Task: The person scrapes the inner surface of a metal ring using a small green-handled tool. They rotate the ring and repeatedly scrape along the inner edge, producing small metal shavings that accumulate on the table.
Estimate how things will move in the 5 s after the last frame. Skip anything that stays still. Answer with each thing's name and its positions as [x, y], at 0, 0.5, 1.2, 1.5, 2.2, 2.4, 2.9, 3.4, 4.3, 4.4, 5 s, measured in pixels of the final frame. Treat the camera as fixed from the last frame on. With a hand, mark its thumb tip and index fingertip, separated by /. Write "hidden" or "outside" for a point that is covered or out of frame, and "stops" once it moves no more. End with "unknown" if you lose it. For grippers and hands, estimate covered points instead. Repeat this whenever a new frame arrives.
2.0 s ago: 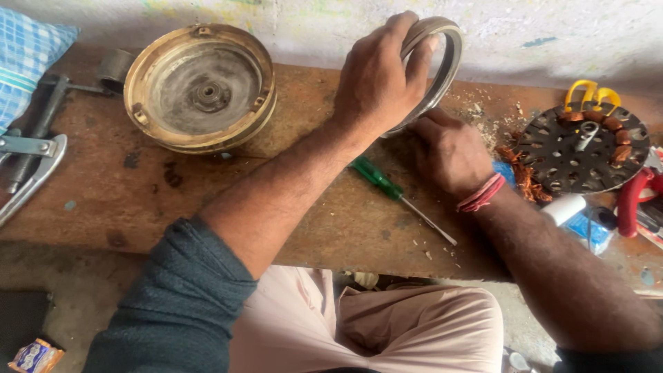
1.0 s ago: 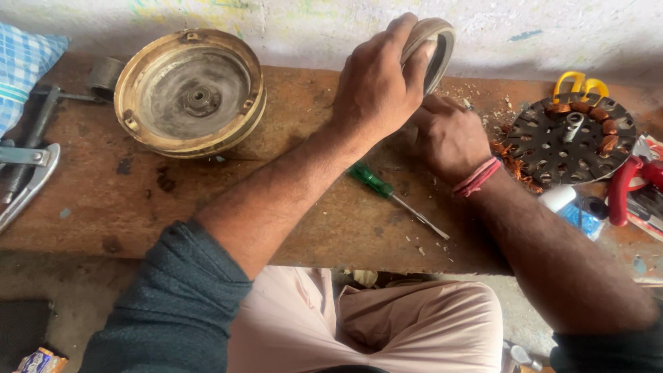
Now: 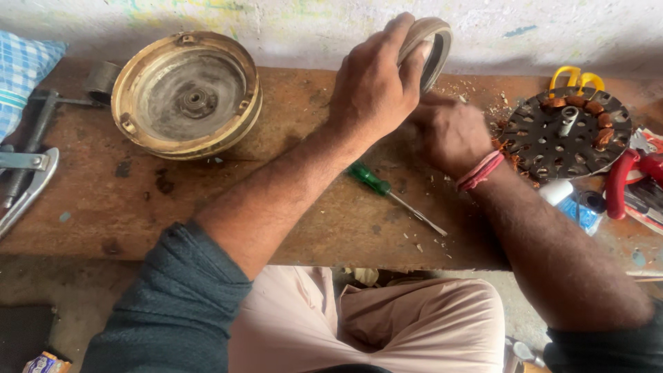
silver metal ring: [412, 75] [411, 70] [391, 77] [403, 75] [404, 76] [406, 77] [408, 78] [408, 79] [417, 80] stops
left hand: [419, 52]/[404, 15] [408, 77]/[392, 7] [394, 34]/[385, 48] [409, 17]/[399, 46] [417, 30]/[411, 38] [416, 31]/[410, 37] [416, 35]/[414, 36] [422, 39]/[417, 31] [430, 42]/[425, 33] [429, 41]/[424, 35] [439, 46]/[428, 45]
right hand: [412, 123]/[410, 123] [438, 108]/[432, 95] [418, 120]/[413, 111] [414, 127]/[411, 115] [396, 137]/[386, 127] [391, 141]/[374, 134] [415, 121]/[412, 115] [405, 134]/[392, 125] [398, 144]/[382, 133] [409, 138]/[391, 130] [416, 132]/[408, 123]

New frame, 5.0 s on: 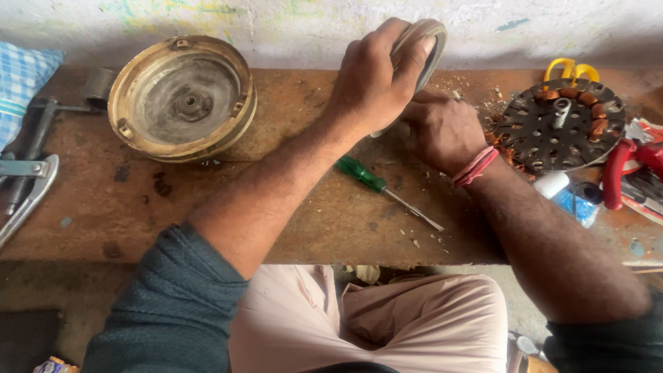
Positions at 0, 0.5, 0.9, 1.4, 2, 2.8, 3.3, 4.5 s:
silver metal ring: [407, 78] [411, 80] [408, 81] [410, 78] [407, 69] [390, 76] [393, 74] [398, 75]
left hand: [424, 43]/[415, 43] [426, 50]/[422, 43] [422, 47]/[419, 40] [421, 45]/[419, 38] [413, 43]/[409, 24] [390, 34]/[388, 38] [395, 35]/[389, 39] [407, 40]/[401, 30]
right hand: [408, 129]/[399, 121] [399, 136]/[385, 127] [387, 141]/[378, 132] [389, 133]/[380, 132] [404, 130]/[395, 123] [411, 122]/[406, 112] [384, 141]/[372, 134] [405, 117]/[407, 117]

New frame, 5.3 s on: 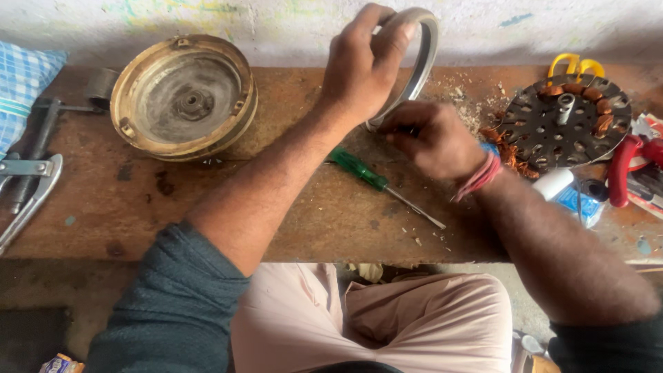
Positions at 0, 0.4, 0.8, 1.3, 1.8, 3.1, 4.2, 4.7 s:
silver metal ring: [401, 69] [403, 70] [390, 68] [385, 68] [384, 70] [386, 70] [381, 71] [389, 71]
small green scraper: hidden hidden [440, 111] [425, 123] [407, 108] [421, 106] hidden hidden
left hand: [405, 31]/[397, 23] [413, 29]/[405, 19] [384, 18]/[380, 27] [380, 21]/[378, 29] [379, 25]/[376, 26] [382, 26]/[381, 32] [378, 24]/[376, 34] [388, 31]/[385, 31]
right hand: [396, 131]/[379, 126] [393, 128]/[374, 122] [432, 104]/[436, 66] [428, 124]/[415, 103] [411, 131]/[393, 75] [412, 117]/[416, 85] [414, 122]/[405, 112] [401, 129]/[388, 118]

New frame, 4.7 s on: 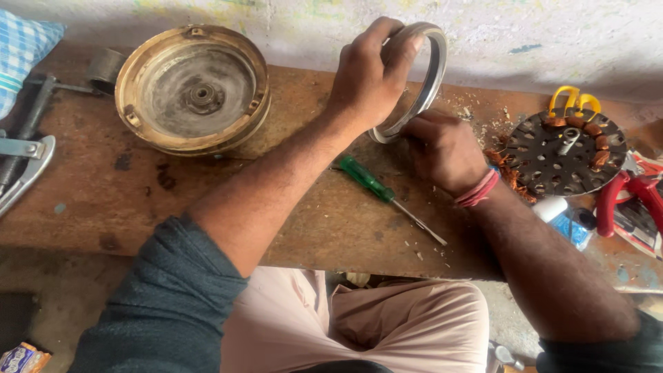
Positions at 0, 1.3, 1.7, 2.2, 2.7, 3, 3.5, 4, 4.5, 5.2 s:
right hand: [412, 141]/[400, 128] [392, 148]/[380, 139] [396, 145]/[384, 132] [401, 144]/[390, 135] [400, 140]/[390, 131] [414, 134]/[405, 125] [412, 124]/[407, 123] [419, 130]/[409, 122] [417, 130]/[399, 123] [470, 84]/[473, 76]

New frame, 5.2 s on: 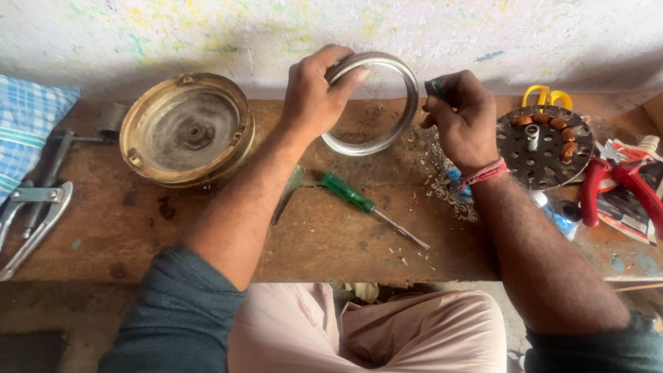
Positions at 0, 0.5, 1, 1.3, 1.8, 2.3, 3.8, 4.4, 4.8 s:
silver metal ring: [367, 104] [370, 106] [378, 111] [377, 112] [377, 111] [382, 110] [363, 119] [362, 134] [358, 134]
small green scraper: [435, 89] [426, 91] [418, 77] [441, 79] [435, 93] [439, 91] [416, 95] hidden hidden
left hand: [364, 72]/[356, 67] [363, 72]/[362, 61] [379, 81]/[379, 69] [381, 82]/[379, 69] [381, 80]/[381, 71] [393, 87]/[389, 68] [353, 84]/[347, 84] [378, 116]/[358, 79] [377, 115]/[356, 82]
right hand: [430, 97]/[431, 90] [431, 95]/[435, 97] [423, 71]/[425, 78] [444, 81]/[450, 84] [435, 93]/[440, 94] [440, 90]/[442, 96] [417, 101]/[421, 100] [412, 119]/[418, 123] [401, 99]/[404, 103]

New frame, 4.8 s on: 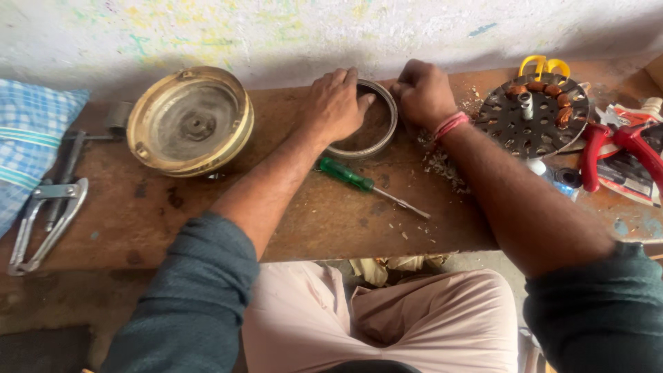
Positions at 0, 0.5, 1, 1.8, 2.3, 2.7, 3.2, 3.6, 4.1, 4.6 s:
small green scraper: hidden hidden hidden [394, 103] [408, 93] [411, 88] [401, 118] [398, 121] [396, 117] [399, 101]
left hand: [373, 98]/[351, 68] [373, 99]/[361, 70] [369, 100]/[370, 85] [362, 102]/[364, 87] [361, 102]/[363, 87] [362, 103]/[361, 87] [358, 101]/[363, 85] [353, 101]/[360, 84] [341, 103]/[350, 73] [345, 105]/[353, 77]
right hand: [395, 81]/[399, 85] [395, 87]/[402, 88] [402, 100]/[408, 104] [391, 106]/[395, 99] [413, 93]/[407, 89] [408, 90]/[409, 93] [397, 121]/[411, 123] [394, 123]/[410, 124] [387, 117]/[402, 118] [390, 104]/[405, 106]

